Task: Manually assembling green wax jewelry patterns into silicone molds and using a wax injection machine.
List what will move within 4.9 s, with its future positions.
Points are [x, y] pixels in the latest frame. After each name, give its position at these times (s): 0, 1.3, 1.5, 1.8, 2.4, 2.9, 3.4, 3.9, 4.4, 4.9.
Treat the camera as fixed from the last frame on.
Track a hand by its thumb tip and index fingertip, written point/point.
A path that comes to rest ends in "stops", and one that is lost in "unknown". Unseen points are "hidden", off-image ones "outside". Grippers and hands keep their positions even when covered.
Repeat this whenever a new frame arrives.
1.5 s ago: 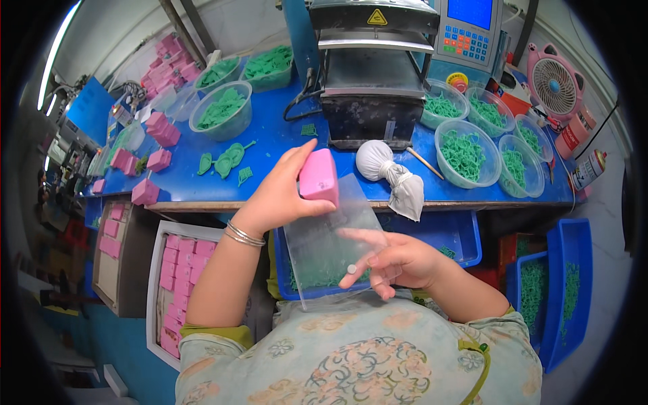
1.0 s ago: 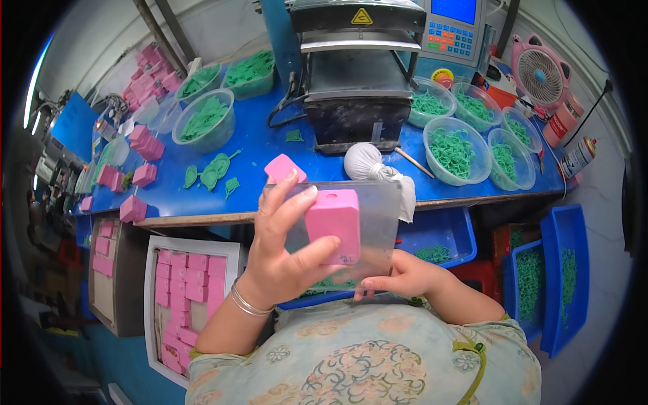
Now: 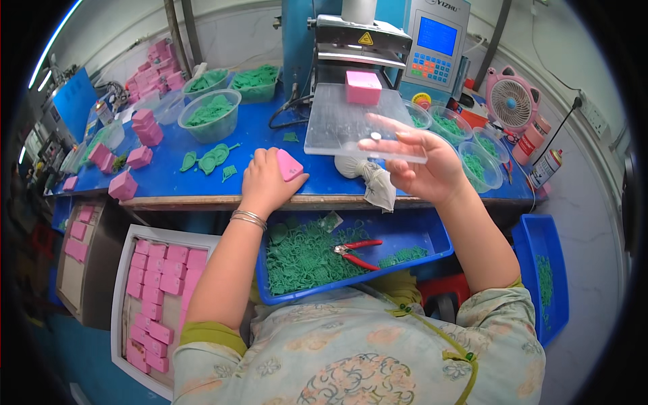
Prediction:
pink silicone mold: [288, 165] [282, 170] [281, 173] [262, 236] [173, 305] [173, 303] hidden hidden hidden hidden
pink silicone mold: [159, 332] [159, 332] [159, 332] [159, 332] [163, 336] [165, 338] [246, 217] [300, 208] [300, 205] [270, 202]
clear acrylic plate: [362, 122] [357, 91] [351, 93] hidden hidden hidden [354, 90] stops
small pink and yellow mold insert: hidden hidden hidden hidden hidden hidden hidden [321, 222] [319, 216] [331, 170]
left hand: [301, 177]/[275, 153] [299, 180]/[272, 153] [296, 183]/[270, 157] [278, 252]/[249, 217] [178, 318]/[171, 307] [173, 343]/[152, 331] [262, 245]/[238, 208] [331, 230]/[313, 209] [314, 220]/[297, 203] [241, 209]/[252, 221]
right hand: [407, 130]/[371, 117] [380, 101]/[366, 114] [378, 97]/[363, 112] [319, 185]/[338, 193] [323, 183]/[340, 191] [324, 195]/[339, 202] [285, 263]/[283, 234] [313, 231]/[325, 225] [319, 223]/[328, 234] [342, 179]/[321, 190]

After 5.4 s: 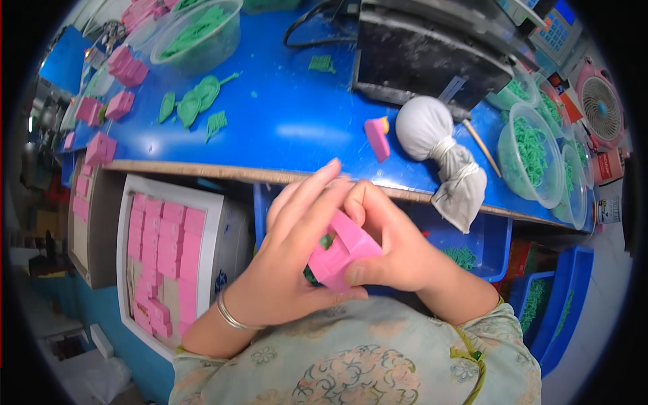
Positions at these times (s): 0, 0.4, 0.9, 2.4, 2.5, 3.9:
pink silicone mold: [342, 253] [331, 262] [263, 230] [305, 245] [306, 245] [311, 243]
green wax ring: hidden hidden [264, 206] [317, 251] [318, 251] [319, 239]
left hand: [354, 276]/[343, 187] [345, 294]/[327, 219] [211, 180]/[271, 185] [263, 189]/[318, 202] [264, 190]/[318, 202] [286, 216]/[308, 184]
right hand: [334, 275]/[356, 221] [338, 264]/[342, 220] [318, 301]/[320, 281] [340, 236]/[338, 221] [341, 238]/[337, 223] [354, 247]/[361, 196]

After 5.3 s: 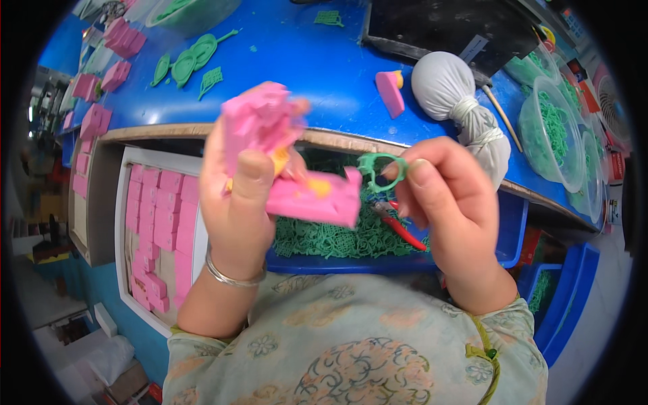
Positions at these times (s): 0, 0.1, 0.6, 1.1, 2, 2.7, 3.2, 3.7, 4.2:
pink silicone mold: [278, 157] [259, 118] [313, 74] stops
green wax ring: [381, 172] [380, 169] [376, 144] [343, 161] [362, 191] [358, 201] [369, 193] [368, 198] [372, 184]
left hand: [249, 148]/[262, 90] [290, 113]/[248, 67] [335, 170]/[312, 112] [356, 190]/[363, 175] [358, 208]/[359, 191] [364, 220]/[368, 180] [359, 218]/[352, 181] [359, 216]/[354, 189] [282, 178]/[328, 193]
right hand: [413, 171]/[401, 176] [413, 160]/[397, 185] [399, 170]/[373, 178] [373, 195]/[363, 198] [381, 200]/[382, 185] [370, 208]/[368, 193] [377, 202]/[373, 187] [370, 208]/[366, 188] [384, 191]/[385, 191]

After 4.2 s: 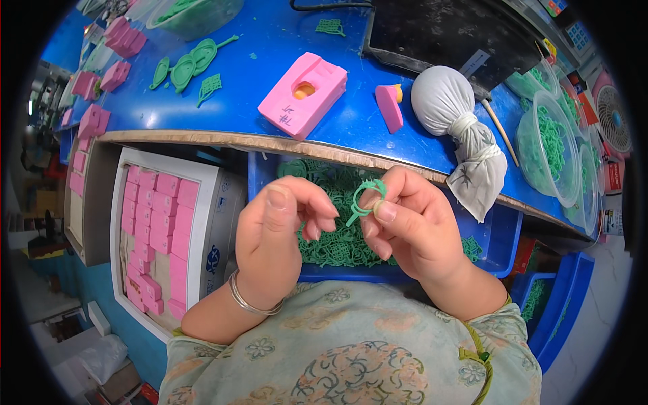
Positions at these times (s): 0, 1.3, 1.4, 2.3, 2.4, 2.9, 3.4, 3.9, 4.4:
pink silicone mold: [303, 95] [273, 140] [264, 149] [294, 236] [300, 240] [300, 235] [316, 244] [346, 248] [321, 251]
white cloth powder pouch: [461, 130] [461, 130] [461, 130] [448, 108] [436, 106] [487, 197] [465, 141] stops
left hand: [279, 191]/[325, 206] [283, 166]/[250, 114] [276, 178]/[248, 124] [240, 181]/[274, 199] [261, 182]/[290, 210] [278, 176]/[352, 177] [264, 169]/[380, 171] [340, 243]/[324, 200] [330, 240]/[324, 202]
right hand: [380, 205]/[381, 205] [579, 168]/[584, 161] [576, 165]/[583, 159] [449, 155]/[475, 109] [440, 152]/[457, 105] [430, 257]/[480, 200] [436, 192]/[470, 140] [363, 243]/[367, 209] [388, 161]/[400, 127]

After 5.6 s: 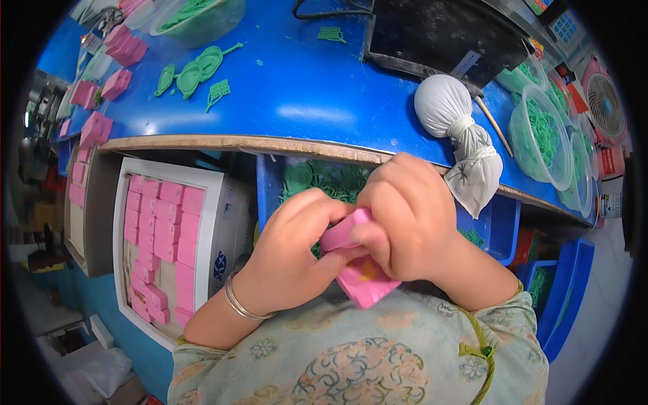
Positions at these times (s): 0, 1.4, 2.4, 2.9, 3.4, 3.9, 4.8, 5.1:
pink silicone mold: hidden hidden hidden hidden hidden hidden [387, 150] [360, 123]
pink silicone mold: [359, 265] [356, 228] [356, 225] [347, 194] [346, 224] [365, 247] [345, 174] [333, 108]
clear acrylic plate: hidden hidden hidden hidden hidden hidden [385, 213] [350, 221]
small pink and yellow mold insert: [342, 233] [359, 214] [354, 218] hidden hidden hidden hidden hidden
left hand: [347, 243]/[349, 212] [346, 203]/[333, 179] [349, 213]/[341, 161] [355, 222]/[345, 154] [335, 259]/[345, 191] [374, 276]/[362, 189] [375, 235]/[301, 36] [336, 157]/[330, 50]
right hand: [341, 234]/[367, 202] [340, 243]/[329, 203] [359, 213]/[361, 185] [358, 216]/[373, 178] [349, 257]/[357, 205] [412, 143]/[348, 192] [446, 275]/[394, 196] [404, 277]/[359, 215]

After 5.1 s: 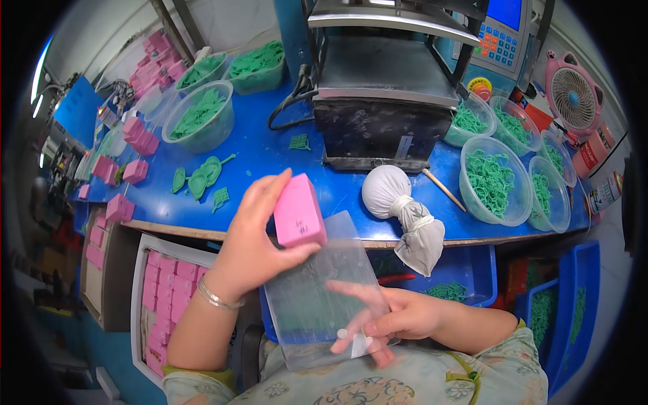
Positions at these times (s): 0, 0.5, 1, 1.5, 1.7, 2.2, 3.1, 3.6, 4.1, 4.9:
pink silicone mold: [322, 218] [282, 190] [282, 190] [279, 190] [289, 189] [288, 189] [281, 189] [284, 264] [179, 336] [189, 330]
pink silicone mold: [299, 212] [321, 255] [335, 292] [387, 132] [410, 91] [388, 41] hidden hidden hidden hidden
clear acrylic plate: [324, 292] [331, 270] [336, 284] [373, 244] [405, 188] [388, 75] [389, 88] hidden hidden hidden
left hand: [308, 246]/[290, 169] [325, 294]/[313, 260] [329, 327]/[323, 323] [305, 217]/[269, 170] [307, 209]/[280, 169] [307, 210]/[275, 170] [304, 207]/[251, 149] [294, 289]/[260, 255] [188, 342]/[172, 334] [183, 364]/[162, 353]
right hand: [368, 330]/[333, 286] [362, 328]/[332, 285] [360, 335]/[345, 329] [466, 305]/[400, 234] [488, 237]/[420, 169] [446, 92]/[418, 104] [433, 93]/[408, 117] [339, 236]/[346, 234] [363, 229]/[356, 222] [349, 240]/[344, 237]

